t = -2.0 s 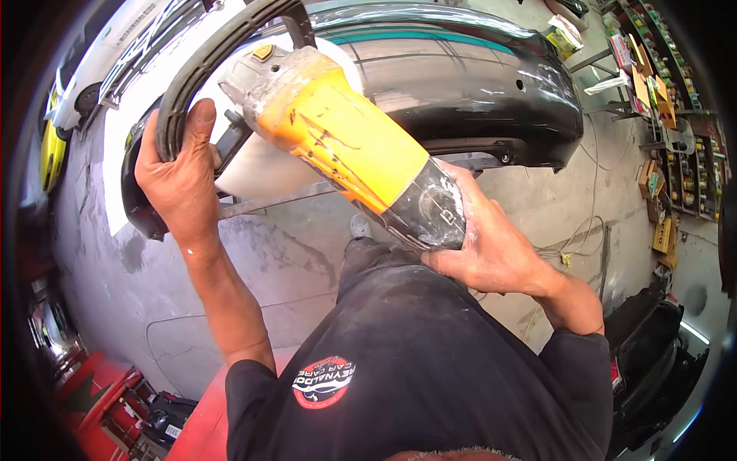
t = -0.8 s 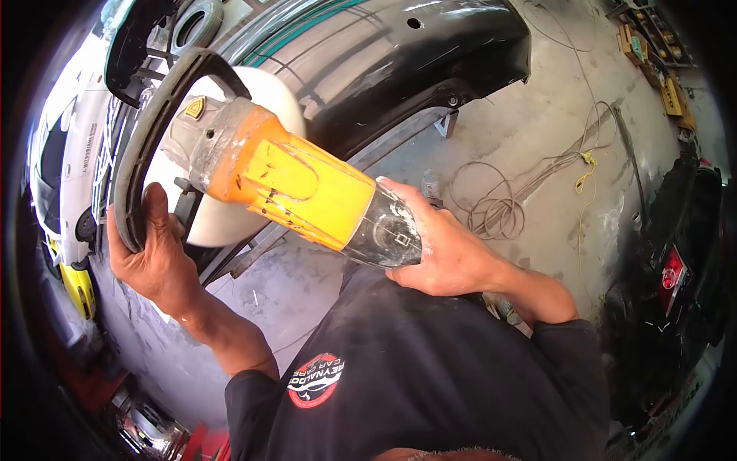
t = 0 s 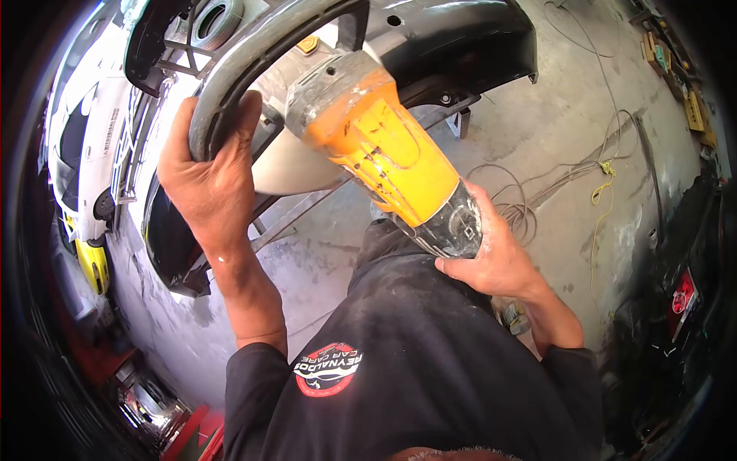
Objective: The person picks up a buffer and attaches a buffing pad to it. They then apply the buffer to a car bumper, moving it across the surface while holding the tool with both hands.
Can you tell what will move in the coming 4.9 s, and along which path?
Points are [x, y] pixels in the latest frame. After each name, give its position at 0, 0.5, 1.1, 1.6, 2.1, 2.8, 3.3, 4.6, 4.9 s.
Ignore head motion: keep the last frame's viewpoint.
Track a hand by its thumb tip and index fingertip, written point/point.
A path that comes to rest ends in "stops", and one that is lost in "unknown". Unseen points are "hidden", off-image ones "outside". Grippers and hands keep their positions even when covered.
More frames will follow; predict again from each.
yellow power buffer with white pad: [363, 127] [306, 187] [479, 129] [234, 263] [230, 247] [442, 75] [340, 160] [292, 195] [456, 87]
left hand: [254, 99]/[237, 102] [211, 183]/[199, 194] [426, 73]/[407, 62] [174, 270]/[173, 274] [162, 246]/[159, 240] [354, 27]/[338, 39] [215, 193]/[222, 197] [205, 247]/[210, 248] [334, 104]/[313, 109]
right hand: [443, 256]/[452, 176] [412, 288]/[413, 209] [495, 261]/[511, 210] [332, 325]/[327, 262] [343, 319]/[331, 250] [563, 221]/[566, 151] [558, 262]/[552, 141] [543, 254]/[509, 127] [637, 230]/[625, 121]

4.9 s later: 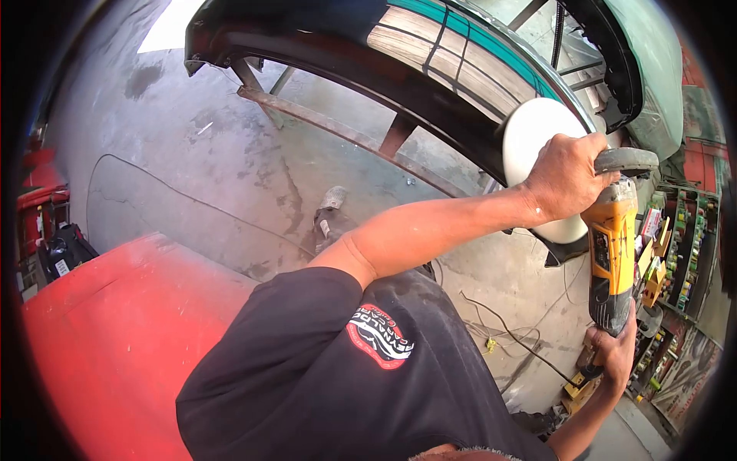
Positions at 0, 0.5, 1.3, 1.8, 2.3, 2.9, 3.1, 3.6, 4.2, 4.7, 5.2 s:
yellow power buffer with white pad: [608, 213] [595, 181] outside [343, 33] [605, 291] [609, 273] [593, 247] [530, 138] [589, 155] [569, 161] [585, 210]
left hand: [611, 174]/[599, 160] [572, 117]/[538, 101] [145, 2]/[150, 4] [227, 8]/[228, 20] [615, 272]/[606, 252] [614, 232]/[592, 205] [538, 167]/[514, 134] outside [595, 40]/[588, 23] [594, 39]/[587, 21] [630, 104]/[624, 88]
right hand: [593, 334]/[614, 292] [598, 338]/[638, 269] [357, 82]/outside [516, 242]/[533, 118] [564, 383]/[601, 336] [565, 395]/[612, 336] [552, 399]/[610, 317] [498, 342]/[553, 249] [468, 320]/[534, 262] [440, 308]/[516, 261] [460, 324]/[528, 285]

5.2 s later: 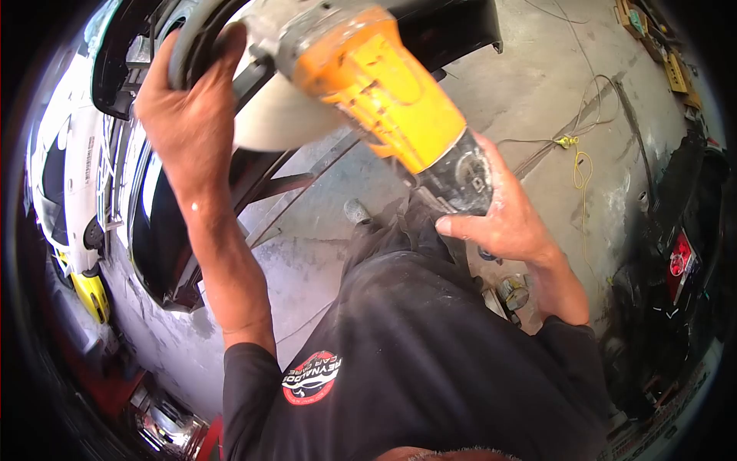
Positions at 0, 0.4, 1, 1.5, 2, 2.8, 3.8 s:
yellow power buffer with white pad: [363, 75] [419, 68] [463, 218] [556, 223] [567, 223] [547, 223] [546, 219]
glossy black car bumper: [253, 167] [253, 167] [253, 167] [253, 167] [253, 167] [253, 167] [337, 49]
metal bumper stand: [309, 181] [309, 181] [309, 181] [309, 181] [309, 181] [345, 143] [405, 106]
left hand: [237, 27]/[228, 25] outside [434, 184]/[413, 164] [547, 270]/[555, 258] [552, 268]/[569, 254] [414, 80]/[409, 98] [378, 94]/[374, 87]
right hand: [441, 220]/[458, 125] [475, 195]/[477, 131] [450, 268]/[501, 215] [561, 287]/[547, 260] [581, 263]/[578, 258] [561, 258]/[558, 253] [567, 257]/[560, 254]

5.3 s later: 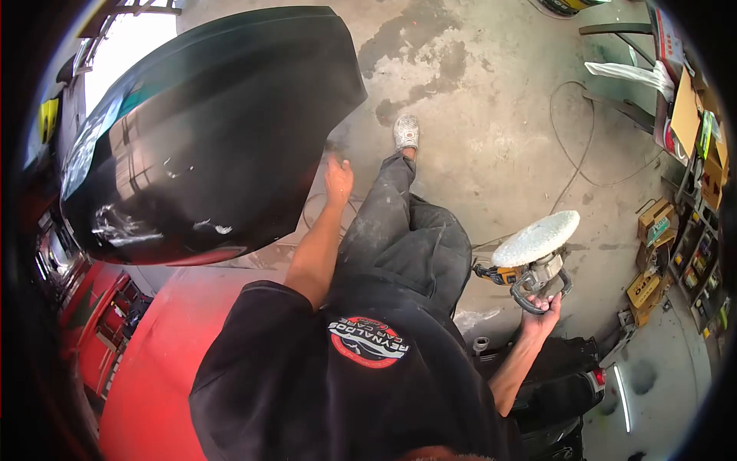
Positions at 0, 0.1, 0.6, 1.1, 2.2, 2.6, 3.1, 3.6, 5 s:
yellow power buffer with white pad: [537, 267] [536, 259] [526, 191] [511, 188] [499, 169] [493, 165] [486, 161] [496, 161] [492, 165]
glossy black car bumper: [207, 144] [214, 142] [211, 151] [210, 186] [223, 150] [211, 164] [186, 153] [174, 150] [144, 121]
metal bumper stand: [332, 150] [327, 146] [310, 154] [303, 164] [310, 166] [299, 160] [288, 147] [282, 156] [276, 139]
left hand: [346, 159]/[333, 152] [334, 151]/[323, 147] [305, 126]/[293, 127] [296, 133]/[286, 135] [290, 96]/[282, 100] [290, 93]/[283, 96] [288, 97]/[280, 102] [289, 107]/[278, 110] [285, 90]/[280, 105]
right hand: [561, 293]/[553, 300] [561, 284]/[553, 289] [561, 218]/[552, 221] [543, 206]/[534, 211] [532, 186]/[521, 191] [527, 177]/[517, 184] [520, 171]/[511, 179] [526, 175]/[519, 174] [528, 174]/[519, 183]

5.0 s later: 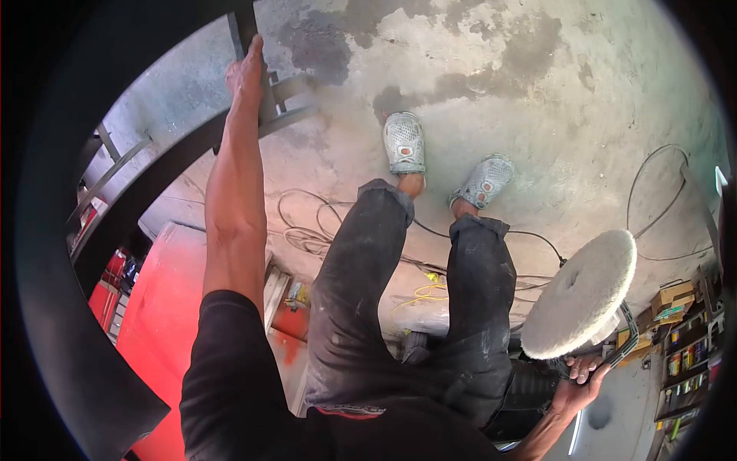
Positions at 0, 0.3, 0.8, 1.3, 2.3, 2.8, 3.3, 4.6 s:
yellow power buffer with white pad: [583, 302] [582, 303] [580, 300] [585, 309] outside hidden hidden hidden
glossy black car bumper: [58, 150] [41, 190] [49, 214] hidden hidden hidden hidden hidden
metal bumper stand: [259, 104] [224, 123] [221, 121] [227, 107] [73, 381] stops
left hand: [260, 38]/[255, 62] [265, 34]/[255, 59] [271, 46]/[237, 54] [274, 102]/[269, 70] outside unknown
right hand: [610, 366]/[594, 369] [610, 365]/[594, 369] [606, 362]/[592, 364] [605, 366]/[591, 372] outside unknown

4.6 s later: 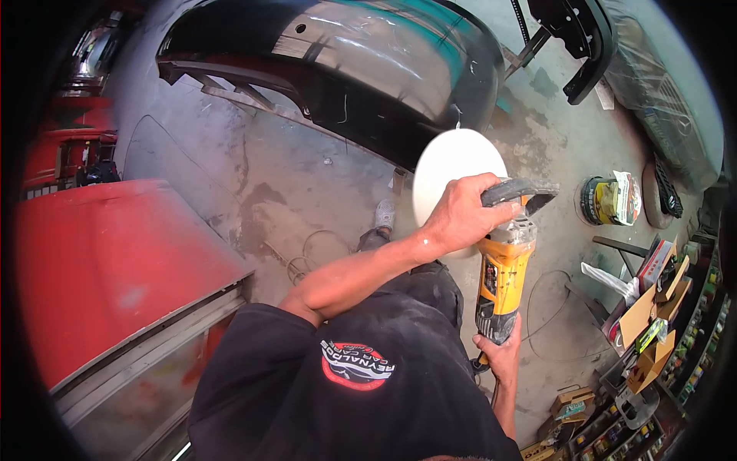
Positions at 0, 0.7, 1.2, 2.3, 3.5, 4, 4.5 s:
yellow power buffer with white pad: [507, 248] [521, 202] [527, 169] [442, 60] [422, 139] [460, 146] [236, 124]
left hand: [513, 208]/[503, 203] [526, 137]/[511, 136] [529, 87]/[514, 90] outside/[373, 6] [334, 60]/[345, 79] [374, 65]/[379, 80] [157, 91]/[186, 80]
right hand: [476, 338]/[500, 310] [499, 316]/[525, 284] [513, 290]/[539, 256] [500, 243]/[554, 179] [456, 305]/[524, 237] [494, 317]/[555, 249] [342, 343]/[432, 243]

